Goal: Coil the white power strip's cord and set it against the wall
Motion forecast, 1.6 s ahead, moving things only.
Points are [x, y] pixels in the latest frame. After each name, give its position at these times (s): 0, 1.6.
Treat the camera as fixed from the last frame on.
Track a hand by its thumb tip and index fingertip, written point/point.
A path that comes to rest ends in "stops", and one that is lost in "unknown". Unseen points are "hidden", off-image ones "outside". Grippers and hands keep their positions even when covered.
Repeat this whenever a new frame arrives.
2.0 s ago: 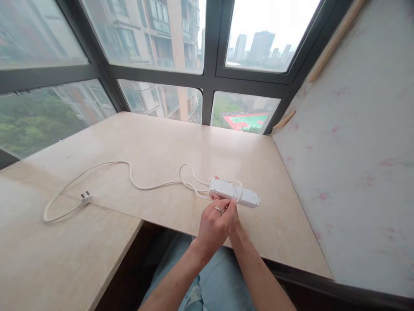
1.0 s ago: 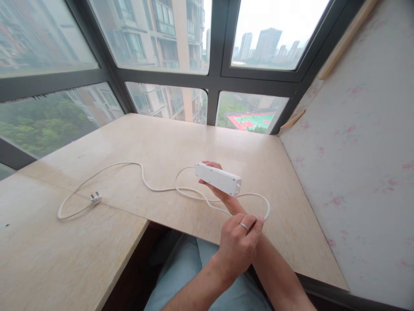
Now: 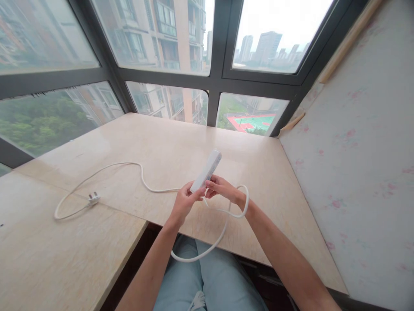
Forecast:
white power strip with cord: [206, 173] [210, 207]
left hand: [206, 190]/[205, 183] [230, 208]/[228, 206]
right hand: [204, 183]/[202, 184] [230, 190]/[227, 180]

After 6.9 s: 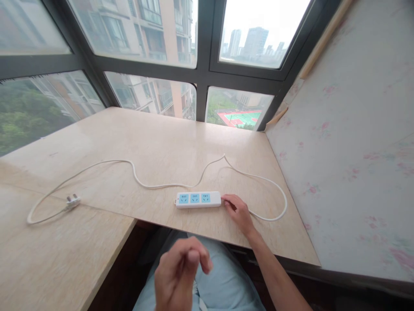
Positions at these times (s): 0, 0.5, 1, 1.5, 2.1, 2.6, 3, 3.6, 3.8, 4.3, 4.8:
white power strip with cord: [199, 199] [199, 200] [200, 199] [199, 199] [207, 209] [220, 191] [228, 188] [242, 202] [250, 196] [255, 191] [254, 190]
right hand: [228, 202]/[221, 199] [227, 202]/[222, 199] [226, 201]/[222, 199] [238, 204]/[232, 200] [251, 195]/[245, 193] [256, 181]/[251, 176] [225, 195]/[229, 179] [242, 208]/[242, 197] [249, 200]/[251, 191] [251, 195]/[258, 185] [249, 197]/[258, 180]

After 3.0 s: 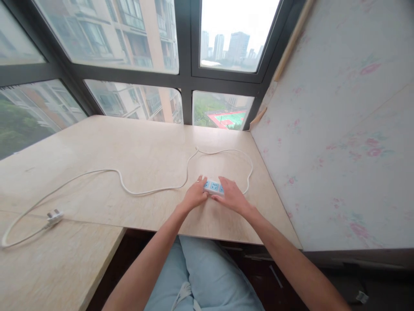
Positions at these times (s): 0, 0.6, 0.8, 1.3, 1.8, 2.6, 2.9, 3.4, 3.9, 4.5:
white power strip with cord: [216, 187] [230, 199] [238, 192] [242, 187] [241, 186] [237, 180] [232, 179] [228, 181] [228, 184] [221, 188]
left hand: [204, 193]/[207, 177] [177, 165]/[177, 166] [152, 165]/[153, 166] [132, 167]/[130, 164] [209, 175]/[209, 164] [213, 171]/[216, 166] [227, 177]/[219, 168] [239, 189]/[223, 172] [234, 199]/[229, 175] [214, 201]/[226, 183]
right hand: [213, 195]/[217, 178] [230, 205]/[229, 194] [236, 197]/[238, 188] [239, 192]/[245, 182] [237, 193]/[244, 177] [230, 178]/[240, 175] [224, 172]/[239, 169] [238, 173]/[234, 171] [231, 169]/[228, 164] [235, 176]/[235, 164]

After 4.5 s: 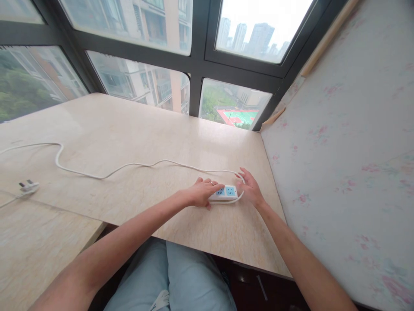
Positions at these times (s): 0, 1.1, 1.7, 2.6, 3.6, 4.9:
white power strip with cord: [219, 193] [199, 192] [202, 200] [197, 206] [191, 206] [191, 193]
left hand: [209, 207]/[225, 188] [194, 194]/[187, 177] [206, 194]/[198, 174] [209, 218]/[208, 191] [207, 224]/[208, 209] [207, 196]/[189, 180]
right hand: [237, 181]/[239, 167] [213, 189]/[211, 181] [214, 192]/[212, 185] [217, 202]/[205, 186] [214, 195]/[207, 191] [214, 228]/[203, 219]

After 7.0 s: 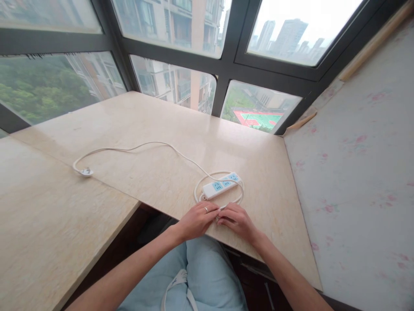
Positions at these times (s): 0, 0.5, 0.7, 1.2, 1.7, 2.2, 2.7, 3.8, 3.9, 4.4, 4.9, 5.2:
white power strip with cord: [221, 185] [222, 185] [222, 186] [216, 185] [216, 187] [215, 186] [215, 186] [216, 188] [217, 189] [212, 194] [214, 191] [213, 186]
left hand: [214, 218]/[223, 214] [206, 217]/[216, 219] [202, 216]/[217, 216] [192, 211]/[202, 211] [189, 206]/[198, 206] [182, 196]/[192, 198] [196, 205]/[202, 191] [211, 221]/[210, 222] [208, 218]/[206, 221] [190, 200]/[190, 187] [193, 182]/[202, 177] [197, 172]/[208, 171]
right hand: [219, 221]/[218, 218] [230, 203]/[227, 192] [232, 192]/[230, 180] [234, 179]/[237, 184] [255, 186]/[258, 183] [257, 197]/[261, 190] [248, 206]/[247, 201] [231, 176]/[229, 169] [230, 175]/[228, 169] [227, 181]/[224, 176] [233, 182]/[232, 174] [233, 181]/[232, 175]

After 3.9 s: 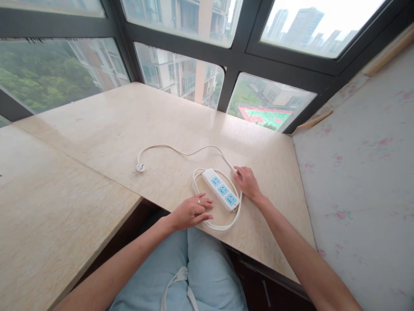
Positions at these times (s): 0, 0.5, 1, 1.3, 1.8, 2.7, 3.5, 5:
left hand: [211, 218]/[209, 221] [193, 198]/[193, 185] [197, 179]/[206, 174] [201, 169]/[212, 168] [210, 170]/[213, 169] [202, 216]/[206, 201] [246, 190]/[232, 169] [236, 208]/[229, 202]
right hand: [235, 174]/[233, 168] [232, 181]/[228, 174] [237, 181]/[237, 173] [238, 180]/[237, 174] [233, 186]/[232, 183] [234, 184]/[235, 186] [237, 162]/[236, 159] [238, 201]/[241, 214]

